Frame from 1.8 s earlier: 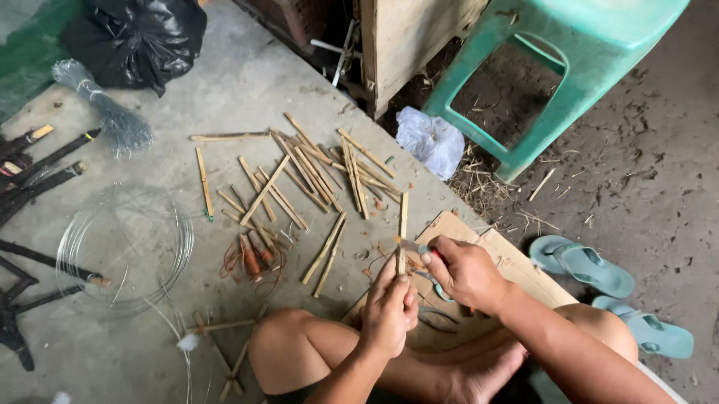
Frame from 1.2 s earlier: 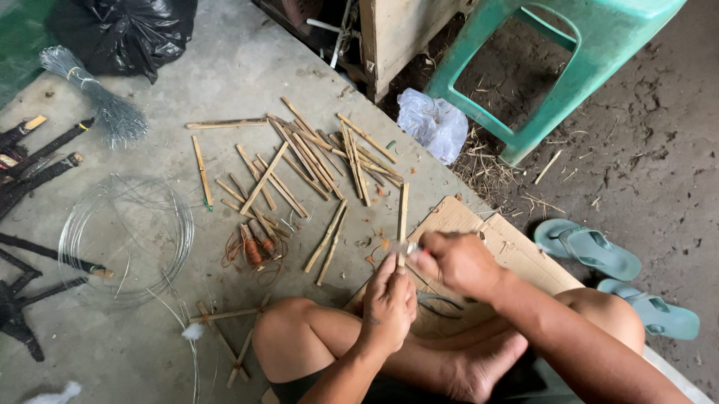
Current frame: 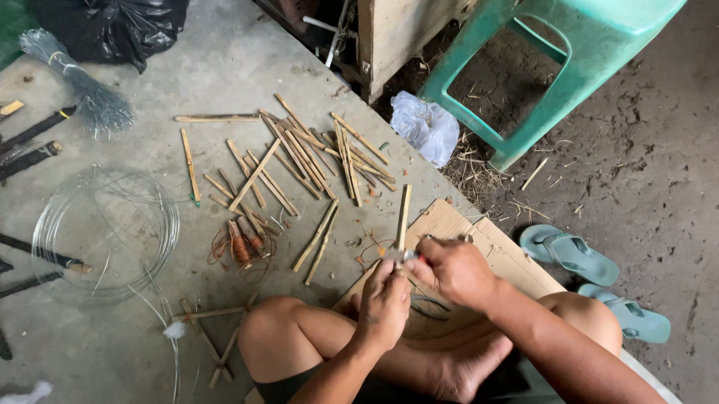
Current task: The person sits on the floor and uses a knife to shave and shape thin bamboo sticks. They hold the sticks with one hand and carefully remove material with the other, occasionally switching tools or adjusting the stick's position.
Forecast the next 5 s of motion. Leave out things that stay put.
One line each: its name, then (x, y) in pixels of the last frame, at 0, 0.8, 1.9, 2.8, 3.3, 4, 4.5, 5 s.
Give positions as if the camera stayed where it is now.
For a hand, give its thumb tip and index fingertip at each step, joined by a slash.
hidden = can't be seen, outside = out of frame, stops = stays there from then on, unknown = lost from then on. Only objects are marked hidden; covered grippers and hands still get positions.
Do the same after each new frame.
thin bamboo stick: (401, 239) (420, 235) (413, 248) (407, 238) (436, 265) (403, 240) (448, 255) (411, 237)
red-handled utility knife: (418, 260) (467, 210) (440, 238) (428, 268) (466, 204) (424, 266) (486, 186) (458, 224)
left hand: (402, 274)/(411, 263) (414, 273)/(411, 245) (410, 282)/(418, 259) (402, 272)/(413, 273) (428, 304)/(434, 285) (399, 270)/(407, 283) (437, 305)/(443, 278) (400, 263)/(419, 254)
right hand: (410, 264)/(429, 259) (464, 206)/(451, 221) (432, 239)/(451, 239) (417, 274)/(433, 266) (460, 203)/(473, 204) (413, 274)/(431, 266) (479, 188)/(490, 198) (448, 221)/(446, 235)

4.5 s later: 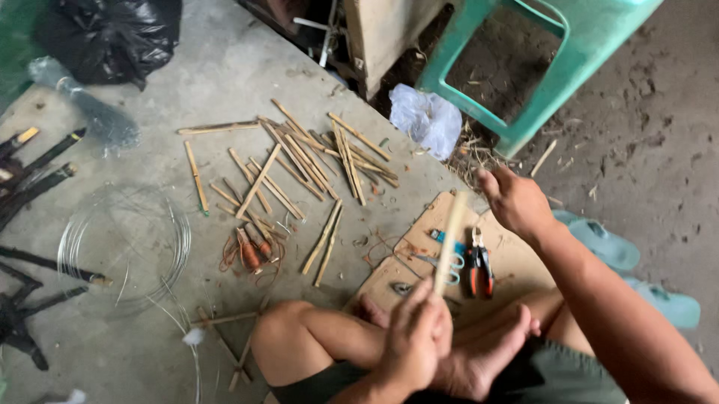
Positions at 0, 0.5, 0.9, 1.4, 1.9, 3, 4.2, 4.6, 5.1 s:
thin bamboo stick: (446, 252) (410, 235) (427, 249) (412, 240) (414, 252) (407, 247) (408, 249) (405, 250) (430, 277)
red-handled utility knife: (486, 180) (458, 220) (466, 206) (445, 238) (444, 243) (448, 244) (460, 230) (429, 271) (474, 203)
left hand: (436, 303)/(442, 275) (400, 262)/(418, 252) (416, 280)/(430, 268) (406, 271)/(416, 255) (409, 283)/(417, 261) (398, 277)/(409, 261) (406, 287)/(406, 261) (406, 285)/(411, 271) (423, 311)/(419, 281)
right hand: (480, 182)/(492, 192) (447, 218)/(446, 232) (443, 212)/(447, 226) (434, 245)/(443, 234) (431, 246)/(451, 245) (443, 247)/(445, 244) (451, 233)/(454, 230) (419, 280)/(433, 270) (466, 205)/(478, 210)

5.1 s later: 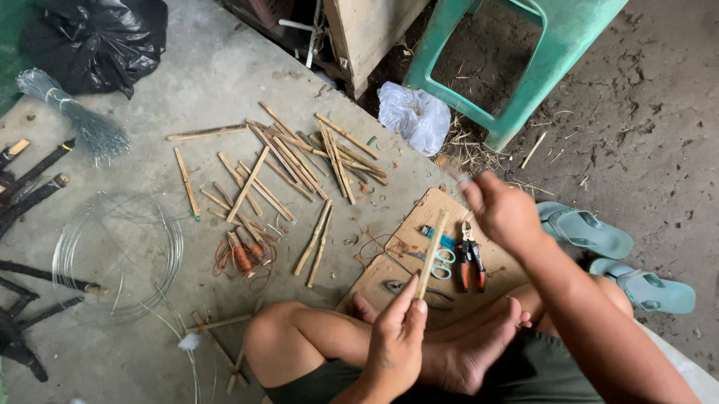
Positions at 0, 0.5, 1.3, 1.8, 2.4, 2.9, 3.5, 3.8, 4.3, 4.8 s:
thin bamboo stick: (427, 266) (420, 250) (397, 264) (391, 245) (395, 251) (403, 248) (398, 232) (395, 239) (406, 248) (404, 241)
red-handled utility knife: (469, 187) (460, 201) (432, 237) (413, 265) (420, 240) (428, 209) (423, 256) (417, 251) (433, 218) (455, 219)
left hand: (420, 300)/(416, 270) (413, 287)/(411, 270) (392, 270)/(406, 256) (389, 269)/(403, 273) (391, 275)/(396, 250) (413, 291)/(416, 262) (396, 257)/(408, 260) (395, 259)/(406, 266) (402, 270)/(410, 252) (401, 261)/(408, 240)
right hand: (461, 190)/(474, 195) (441, 207)/(440, 209) (423, 243)/(430, 233) (402, 275)/(420, 265) (406, 250)/(424, 242) (427, 200)/(441, 197) (410, 263)/(432, 257) (405, 258)/(426, 251) (421, 226)/(438, 222) (446, 218)/(457, 219)

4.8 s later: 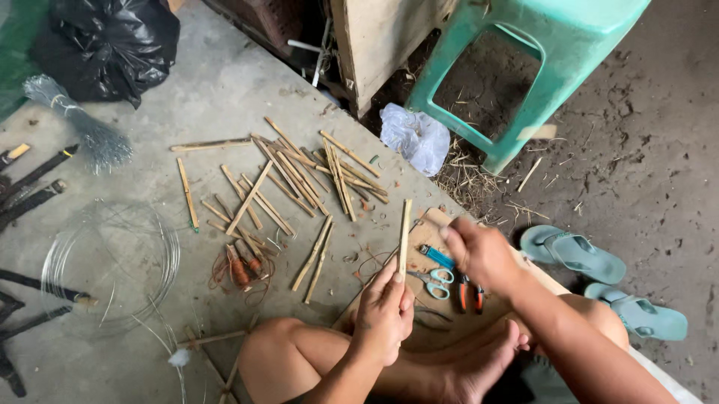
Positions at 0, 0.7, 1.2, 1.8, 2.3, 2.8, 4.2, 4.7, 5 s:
thin bamboo stick: (402, 254) (439, 287) (403, 254) (415, 256) (410, 262) (418, 268) (404, 189) (378, 203) (397, 213)
red-handled utility knife: (452, 233) (453, 218) (428, 274) (465, 211) (436, 258) (476, 198) (462, 237) (426, 240) (416, 248)
left hand: (399, 273)/(406, 253) (410, 295)/(417, 273) (400, 275)/(404, 283) (410, 286)/(415, 262) (404, 287)/(411, 263) (410, 298)/(419, 276) (350, 231)/(340, 217) (380, 248)/(388, 237) (396, 257)/(406, 259)
right hand: (443, 232)/(454, 234) (443, 218)/(452, 216) (417, 280)/(438, 276) (457, 217)/(472, 224) (421, 264)/(442, 259) (472, 199)/(485, 208) (445, 225)/(439, 234) (419, 250)/(425, 239) (404, 259)/(420, 251)

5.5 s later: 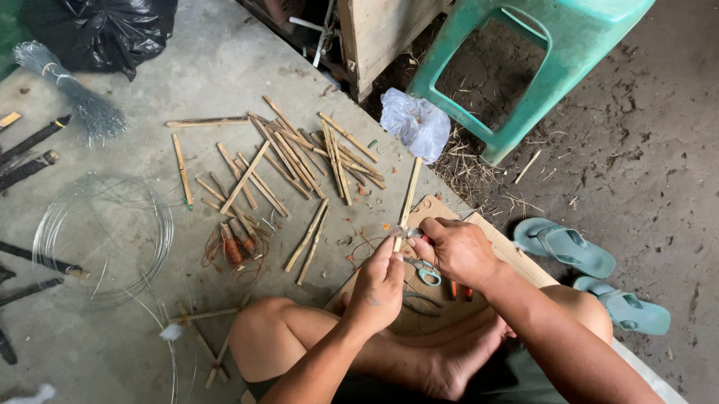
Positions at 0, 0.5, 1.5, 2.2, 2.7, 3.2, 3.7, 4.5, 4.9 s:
thin bamboo stick: (406, 213) (402, 221) (413, 232) (408, 233) (408, 230) (414, 249) (410, 232) (424, 261) (405, 240)
red-handled utility knife: (425, 237) (424, 232) (481, 194) (432, 236) (425, 261) (446, 222) (445, 237) (486, 191) (419, 273)
left hand: (400, 253)/(405, 233) (395, 254)/(405, 241) (404, 276)/(411, 260) (404, 274)/(411, 255) (403, 272)/(415, 271) (413, 293)/(424, 276) (408, 271)/(418, 266) (413, 309)/(422, 296) (400, 281)/(411, 278)
right hand: (411, 243)/(431, 238) (412, 239)/(430, 233) (480, 190)/(488, 197) (421, 241)/(436, 239) (414, 270)/(431, 262) (438, 226)/(451, 224) (437, 239)/(448, 240) (474, 186)/(487, 197) (410, 280)/(428, 272)

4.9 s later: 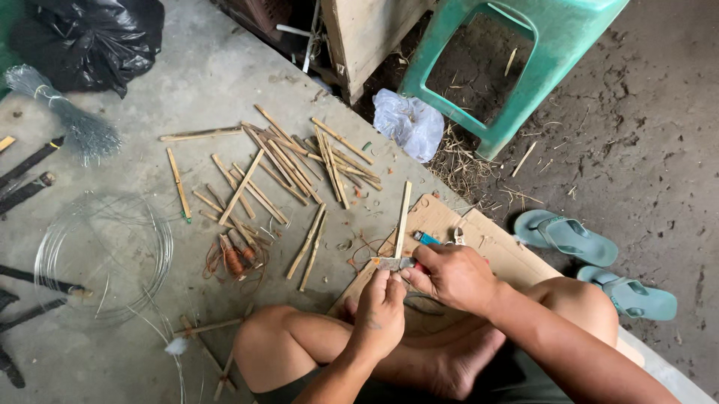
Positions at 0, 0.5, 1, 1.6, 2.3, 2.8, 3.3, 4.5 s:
thin bamboo stick: (401, 233) (412, 243) (392, 232) (421, 259) (418, 263) (396, 240) (399, 245) (398, 247)
red-handled utility knife: (417, 266) (473, 195) (418, 262) (468, 211) (459, 211) (428, 238) (427, 239) (456, 204)
left hand: (398, 275)/(409, 271) (406, 292)/(422, 276) (382, 266)/(395, 260) (407, 285)/(417, 271) (412, 292)/(415, 282) (392, 265)/(398, 245) (395, 274)/(400, 252) (393, 281)/(403, 260)
right hand: (408, 273)/(426, 265) (462, 189)/(469, 194) (407, 270)/(423, 262) (444, 210)/(441, 212) (436, 215)/(433, 217) (419, 243)/(428, 234) (417, 244)/(434, 241) (446, 203)/(457, 210)

